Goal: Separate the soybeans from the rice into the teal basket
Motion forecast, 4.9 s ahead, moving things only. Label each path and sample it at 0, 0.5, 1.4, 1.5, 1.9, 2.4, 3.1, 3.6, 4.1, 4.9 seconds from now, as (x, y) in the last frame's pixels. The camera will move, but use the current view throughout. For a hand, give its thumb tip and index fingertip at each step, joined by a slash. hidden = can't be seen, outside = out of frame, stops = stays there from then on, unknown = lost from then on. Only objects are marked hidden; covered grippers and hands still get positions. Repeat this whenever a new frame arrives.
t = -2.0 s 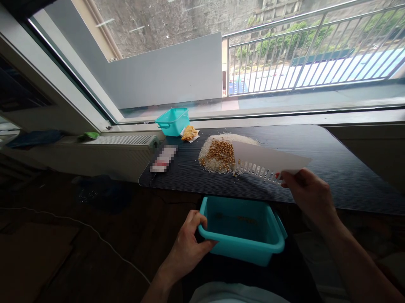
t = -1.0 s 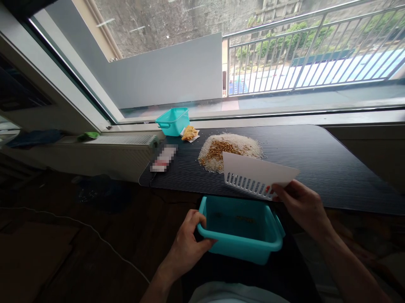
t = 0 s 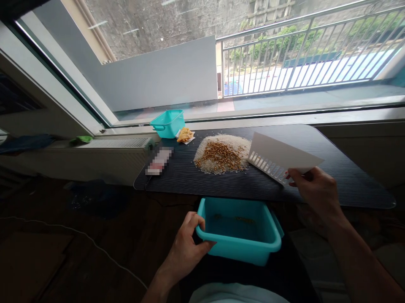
white slotted plastic scraper: (280, 159) (275, 161) (265, 164) (267, 165) (269, 168) (265, 165) (264, 170) (248, 176) (243, 182) (251, 162)
right hand: (285, 168)/(291, 172) (285, 171)/(288, 175) (277, 172)/(281, 176) (279, 173)/(282, 176) (280, 175)/(284, 178) (277, 174)/(281, 177) (275, 176)/(280, 179) (260, 182)/(262, 183) (259, 184)/(261, 185) (262, 167)/(264, 170)

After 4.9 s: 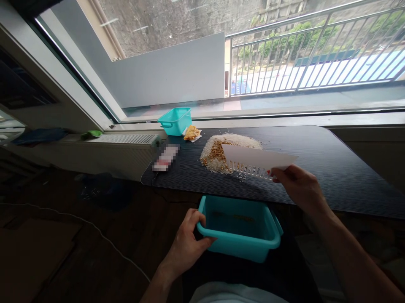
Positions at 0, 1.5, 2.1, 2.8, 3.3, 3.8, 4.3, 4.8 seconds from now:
teal plastic basket: (239, 228) (238, 227) (232, 225) (232, 225) (233, 226) (250, 232) (259, 236) (259, 237)
white slotted plastic scraper: (256, 162) (255, 164) (248, 173) (240, 176) (275, 168) (296, 158) (291, 161) (284, 162)
left hand: (211, 234)/(202, 231) (210, 234)/(201, 231) (204, 232)/(197, 229) (203, 233)/(197, 229) (208, 230)/(199, 231) (223, 233)/(211, 232) (229, 235)/(217, 231) (229, 233)/(217, 231)
right hand: (267, 168)/(270, 171) (266, 169)/(270, 173) (258, 179)/(261, 180) (247, 184)/(252, 186) (282, 179)/(286, 183) (303, 173)/(308, 181) (298, 173)/(303, 179) (297, 172)/(301, 179)

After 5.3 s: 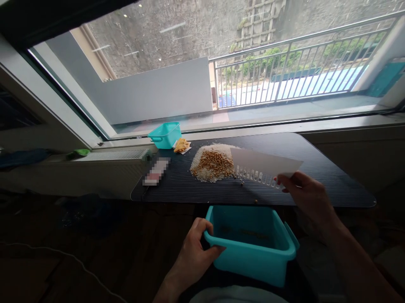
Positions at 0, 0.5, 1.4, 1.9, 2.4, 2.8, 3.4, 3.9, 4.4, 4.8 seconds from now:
teal plastic basket: (251, 244) (250, 241) (243, 238) (243, 238) (242, 238) (235, 238) stops
white slotted plastic scraper: (262, 167) (258, 166) (254, 169) (253, 172) (242, 181) (233, 189) (265, 174) (267, 166) (260, 162) (257, 162)
left hand: (222, 241)/(209, 241) (222, 235)/(211, 235) (217, 237)/(207, 239) (216, 238)/(206, 238) (214, 238)/(205, 240) (206, 244)/(195, 242) (208, 239)/(197, 241) stops
right hand: (273, 173)/(278, 179) (270, 172)/(273, 175) (264, 174)/(269, 178) (263, 177)/(268, 180) unknown

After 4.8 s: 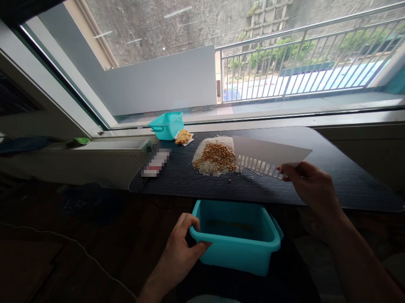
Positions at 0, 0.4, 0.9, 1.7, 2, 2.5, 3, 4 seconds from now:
teal plastic basket: (236, 237) (232, 234) (228, 233) (210, 228) (226, 232) (232, 234) stops
white slotted plastic scraper: (267, 157) (260, 160) (262, 169) (228, 179) (280, 160) (269, 163) (260, 161) (255, 161)
left hand: (208, 236)/(197, 237) (204, 233)/(194, 234) (199, 234)/(191, 233) (183, 232)/(173, 232) (199, 233)/(188, 232) (203, 232)/(195, 234) (203, 234)/(193, 234) (201, 234)/(191, 233)
right hand: (278, 165)/(282, 168) (271, 169)/(276, 171) (273, 175)/(279, 180) (243, 182)/(247, 185) (290, 170)/(292, 174) (282, 171)/(286, 175) (270, 167)/(275, 170) (266, 169)/(270, 172)

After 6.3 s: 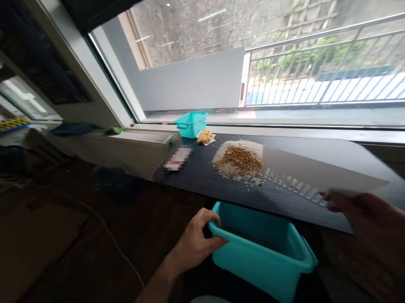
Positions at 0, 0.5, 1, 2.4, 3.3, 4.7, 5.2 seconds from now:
teal plastic basket: (259, 249) (260, 250) (260, 250) (255, 249) (252, 245) stops
white slotted plastic scraper: (310, 177) (306, 180) (294, 172) (278, 180) (299, 177) (276, 173) (280, 173)
left hand: (227, 239)/(219, 231) (225, 236)/(222, 232) (225, 238)/(217, 232) (222, 236)/(214, 230) (221, 236)/(211, 231) stops
right hand: (324, 192)/(328, 201) (318, 192)/(320, 196) (306, 183)/(310, 186) (292, 187)/(295, 191) (310, 187)/(312, 194) (288, 180)/(290, 183) (293, 182)/(296, 185)

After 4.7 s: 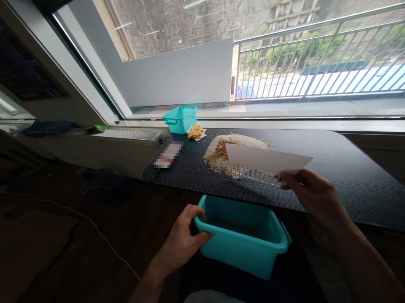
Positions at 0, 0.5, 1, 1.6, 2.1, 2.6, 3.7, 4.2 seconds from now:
teal plastic basket: (242, 235) (241, 234) (242, 235) (238, 232) (234, 231) (230, 229) (227, 227) (236, 232)
white slotted plastic scraper: (264, 164) (268, 164) (262, 166) (261, 163) (253, 167) (269, 177) (249, 173) (286, 166)
pile of soybeans and rice: (221, 152) (223, 154) (222, 152) (221, 152) (223, 151) (231, 151) stops
left hand: (210, 231)/(202, 224) (210, 230)/(203, 225) (210, 229)/(202, 224) (206, 228)/(199, 223) (203, 227)/(197, 222) (201, 226)/(195, 221) (198, 226)/(193, 221) (206, 227)/(200, 223)
right hand: (275, 170)/(277, 174) (280, 172)/(282, 175) (275, 173)/(276, 175) (275, 170)/(276, 173) (266, 172)/(265, 174) (283, 185)/(283, 187) (257, 182)/(260, 185) (293, 175)/(297, 181)

